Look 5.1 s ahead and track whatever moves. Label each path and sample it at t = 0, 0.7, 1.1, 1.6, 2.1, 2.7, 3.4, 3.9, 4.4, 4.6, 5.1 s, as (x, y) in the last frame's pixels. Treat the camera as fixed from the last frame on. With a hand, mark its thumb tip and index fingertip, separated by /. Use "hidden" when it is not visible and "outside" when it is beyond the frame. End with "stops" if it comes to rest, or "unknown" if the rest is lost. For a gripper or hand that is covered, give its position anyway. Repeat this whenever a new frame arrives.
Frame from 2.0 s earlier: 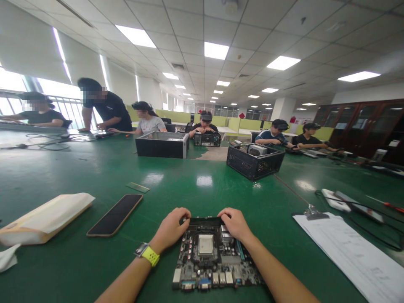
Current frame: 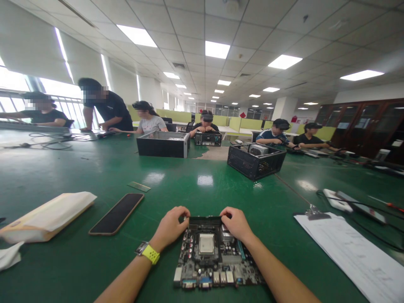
computer motherboard: (215, 252) (215, 252) (215, 252) (228, 233) (262, 200) (215, 245) (216, 246) (216, 246) (216, 248) stops
left hand: (187, 219)/(189, 220) (187, 219)/(189, 220) (187, 214)/(188, 211) (184, 209)/(186, 207) (186, 211)/(188, 210) (196, 224)/(197, 207) (190, 215)/(194, 216) (190, 215)/(193, 216) (190, 218)/(192, 218) stops
right hand: (225, 217)/(221, 219) (224, 218)/(220, 218) (214, 221)/(212, 216) (192, 258)/(195, 241) (243, 206)/(245, 201) (207, 226)/(207, 214) (222, 215)/(218, 215) (223, 216)/(219, 214) (224, 216)/(219, 216) stops

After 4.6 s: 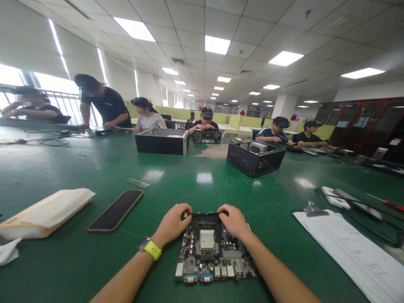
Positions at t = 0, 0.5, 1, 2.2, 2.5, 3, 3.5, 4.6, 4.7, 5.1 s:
computer motherboard: (215, 247) (215, 248) (215, 247) (215, 247) (215, 247) (215, 247) (215, 247) (220, 245) (220, 245) (247, 198)
left hand: (189, 216)/(191, 216) (188, 217)/(191, 217) (189, 217)/(192, 216) (188, 215)/(191, 216) (188, 215)/(191, 216) (189, 215)/(191, 216) (188, 216)/(191, 216) (187, 207)/(189, 210) stops
right hand: (223, 215)/(218, 214) (223, 215)/(218, 215) (224, 214)/(219, 216) (223, 215)/(219, 215) (223, 215)/(219, 216) (223, 215)/(219, 215) (223, 215)/(219, 215) (171, 268)/(185, 232) (164, 283)/(179, 242) (226, 213)/(229, 201)

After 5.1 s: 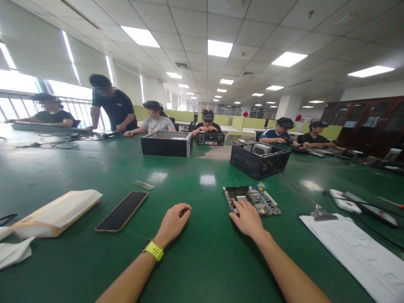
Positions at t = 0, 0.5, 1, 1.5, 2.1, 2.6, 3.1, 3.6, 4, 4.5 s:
computer motherboard: (251, 200) (249, 209) (221, 240) (220, 249) stops
left hand: (189, 210)/(192, 211) (192, 212)/(194, 211) (196, 221)/(199, 207) (194, 217)/(197, 217) (190, 215)/(195, 217) stops
right hand: (230, 215)/(232, 203) (222, 221)/(225, 215) (225, 210)/(224, 205) (227, 216)/(223, 217) (227, 217)/(223, 217) (225, 217)/(223, 217) (226, 217)/(223, 217) (228, 216)/(225, 217) stops

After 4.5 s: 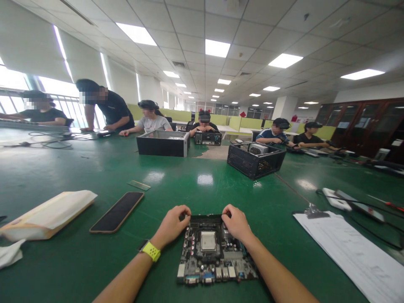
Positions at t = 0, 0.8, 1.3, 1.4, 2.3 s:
computer motherboard: (217, 248) (216, 249) (217, 248) (216, 248) (244, 206)
right hand: (226, 216)/(224, 216) (226, 215)/(223, 216) (223, 215)/(222, 213) (216, 217)/(216, 213) (220, 221)/(222, 208)

